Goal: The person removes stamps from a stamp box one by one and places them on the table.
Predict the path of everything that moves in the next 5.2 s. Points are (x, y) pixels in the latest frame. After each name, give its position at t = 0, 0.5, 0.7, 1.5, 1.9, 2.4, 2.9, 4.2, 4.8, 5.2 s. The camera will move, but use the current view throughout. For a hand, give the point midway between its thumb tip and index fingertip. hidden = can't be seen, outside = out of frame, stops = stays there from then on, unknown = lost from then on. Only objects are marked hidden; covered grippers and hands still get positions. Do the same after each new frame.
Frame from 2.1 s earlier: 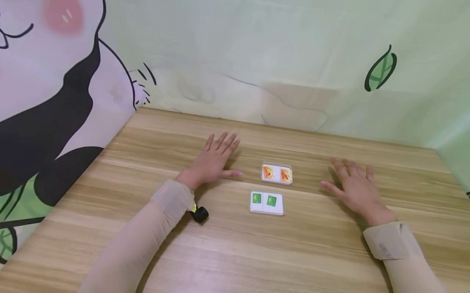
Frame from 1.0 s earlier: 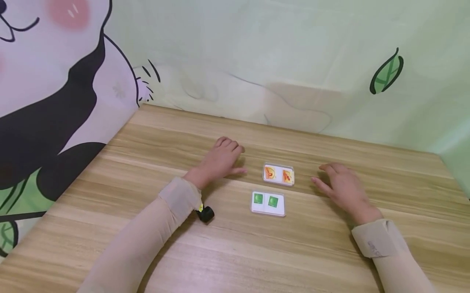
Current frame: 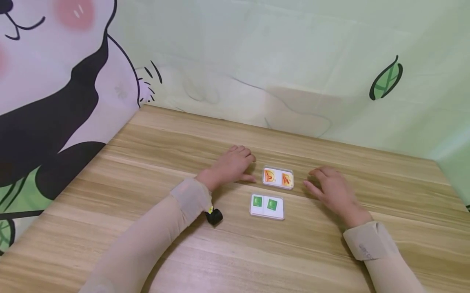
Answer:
clear plastic box lid: (278, 177) (278, 177) (278, 177) (278, 177) (279, 177) (279, 177) (279, 177) (281, 176) (291, 174) (299, 173)
left hand: (252, 169) (257, 172) stops
right hand: (299, 176) (295, 175) (293, 174) (278, 174) (276, 176) (276, 176) (277, 176) (280, 175) (287, 172) (294, 170)

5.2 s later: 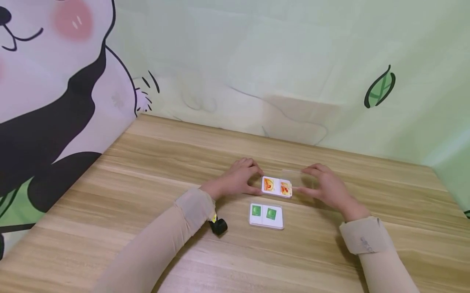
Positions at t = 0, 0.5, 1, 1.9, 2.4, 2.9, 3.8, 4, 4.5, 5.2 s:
clear plastic box lid: (297, 180) (307, 178) (310, 177) (316, 176) (319, 176) (321, 176) (320, 181) stops
right hand: (292, 177) (300, 177) (303, 175) (310, 174) stops

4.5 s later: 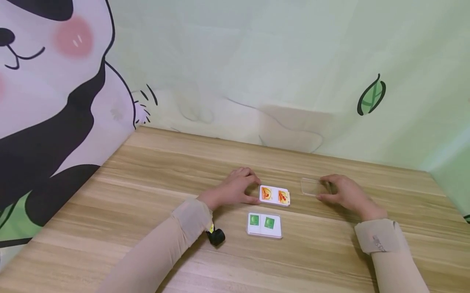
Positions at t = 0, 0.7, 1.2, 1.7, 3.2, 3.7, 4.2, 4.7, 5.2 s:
right hand: (310, 184) (311, 182) (310, 180) (307, 179) (296, 183) (293, 185) (290, 186) (286, 187) (280, 192)

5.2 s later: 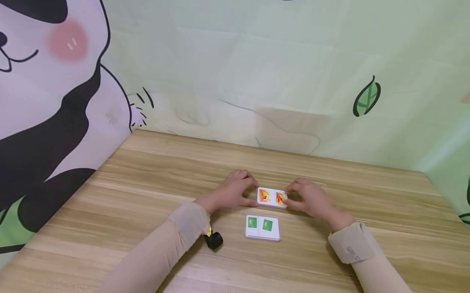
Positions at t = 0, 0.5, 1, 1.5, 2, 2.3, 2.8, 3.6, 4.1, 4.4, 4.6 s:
orange and yellow stamp: (281, 199) (282, 199) (282, 198) (282, 198) (283, 197) (284, 197) (284, 196) (289, 194) (294, 195) (296, 196) (297, 198)
right hand: (278, 193) (276, 195) (276, 195) (277, 195) (278, 194) (278, 193) (278, 193) (281, 191) (287, 193) (289, 194) (290, 195)

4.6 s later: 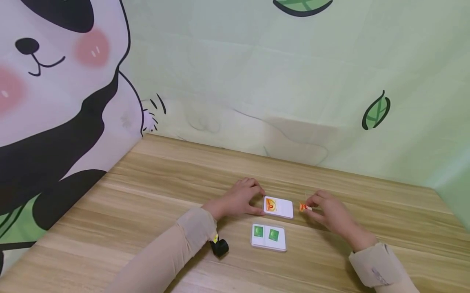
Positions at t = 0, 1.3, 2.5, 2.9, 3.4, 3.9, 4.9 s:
orange and yellow stamp: (305, 208) (306, 216) stops
right hand: (297, 205) (298, 211) (299, 214) (299, 214) (298, 214) (298, 213) (296, 209)

